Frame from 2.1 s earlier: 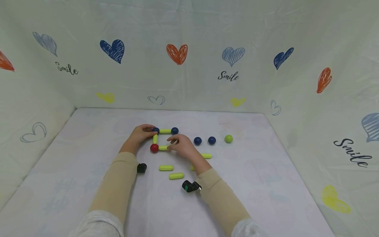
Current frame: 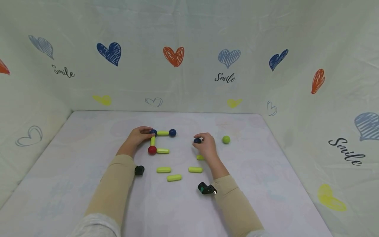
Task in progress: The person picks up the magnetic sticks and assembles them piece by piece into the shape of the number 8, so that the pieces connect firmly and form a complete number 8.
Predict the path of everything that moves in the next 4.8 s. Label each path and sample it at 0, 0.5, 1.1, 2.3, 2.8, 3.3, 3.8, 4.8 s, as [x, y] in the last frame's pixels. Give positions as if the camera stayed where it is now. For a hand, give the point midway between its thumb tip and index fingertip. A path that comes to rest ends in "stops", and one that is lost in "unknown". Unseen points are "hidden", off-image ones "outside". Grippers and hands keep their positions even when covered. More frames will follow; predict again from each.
blue magnetic ball: [197, 141] [197, 142] [190, 143] [178, 147] [175, 148] stops
right hand: [192, 142] [192, 143] [185, 144] [171, 149] [168, 152] [165, 154] stops

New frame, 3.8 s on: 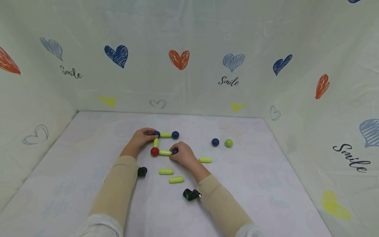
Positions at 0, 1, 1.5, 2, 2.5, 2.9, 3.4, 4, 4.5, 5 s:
yellow-green magnetic stick: [205, 160] [205, 160] [205, 160] [205, 160] [205, 160] [205, 160] [205, 159] [202, 156] [195, 150] [188, 143]
left hand: [153, 134] [153, 134] [154, 133] [150, 133] [150, 138] [151, 141] [154, 146] [154, 148] stops
right hand: [167, 156] [166, 154] [168, 152] [181, 150] [192, 151] [196, 155] [199, 161] [197, 159] [189, 152] [182, 144]

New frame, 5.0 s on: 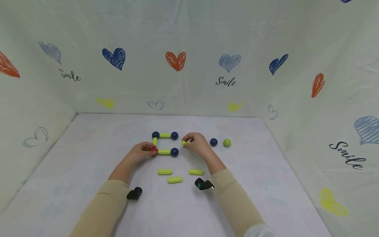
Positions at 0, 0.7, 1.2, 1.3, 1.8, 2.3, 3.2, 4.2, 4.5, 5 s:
blue magnetic ball: [175, 152] [175, 152] [175, 152] [175, 152] [175, 152] [175, 152] [175, 152] [177, 149] [181, 146] [181, 146]
yellow-green magnetic stick: [185, 143] [178, 137] [176, 138] [175, 138] [174, 140] [174, 141] [174, 142] [178, 138] stops
right hand: [180, 145] [173, 136] [171, 134] [171, 134] [172, 137] [171, 139] [171, 141] [175, 150] [169, 160] [163, 172]

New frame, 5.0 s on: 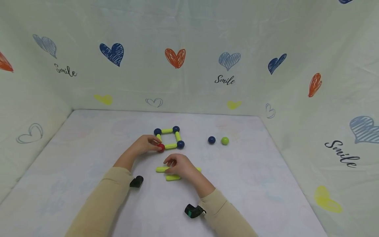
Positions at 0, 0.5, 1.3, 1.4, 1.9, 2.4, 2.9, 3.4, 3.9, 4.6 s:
yellow-green magnetic stick: [162, 169] [162, 170] [164, 164] [164, 164] [163, 161] [163, 159] stops
left hand: [158, 147] [158, 142] [157, 138] stops
right hand: [161, 170] [159, 172] [161, 167] [161, 166] [160, 163] [159, 160] [160, 159] [160, 158] [166, 155] [177, 150]

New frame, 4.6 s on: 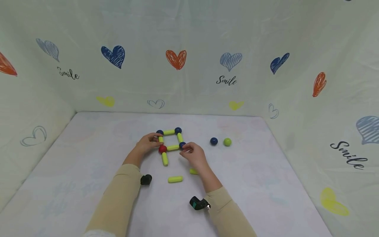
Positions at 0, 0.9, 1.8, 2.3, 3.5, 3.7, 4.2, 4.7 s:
blue magnetic ball: [214, 141] hidden [215, 140] [214, 141] [200, 146] [198, 147] [191, 151] [186, 156]
right hand: [179, 151] [201, 142] [209, 139] [207, 141] [194, 148] [191, 149] [184, 154] [179, 157]

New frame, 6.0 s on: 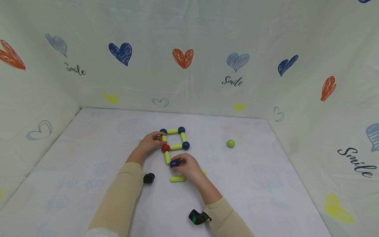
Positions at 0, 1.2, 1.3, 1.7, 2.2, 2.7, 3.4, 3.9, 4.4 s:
yellow-green magnetic stick: [178, 179] [178, 179] [178, 179] [178, 179] [178, 179] [178, 179] [177, 178] [178, 176] [181, 169]
left hand: [163, 139] [163, 139] [163, 138] [162, 139] [163, 138] [163, 141] [165, 147] stops
right hand: [169, 166] [167, 169] [167, 169] [167, 169] [168, 169] [172, 177] [173, 182] [174, 180] [176, 172]

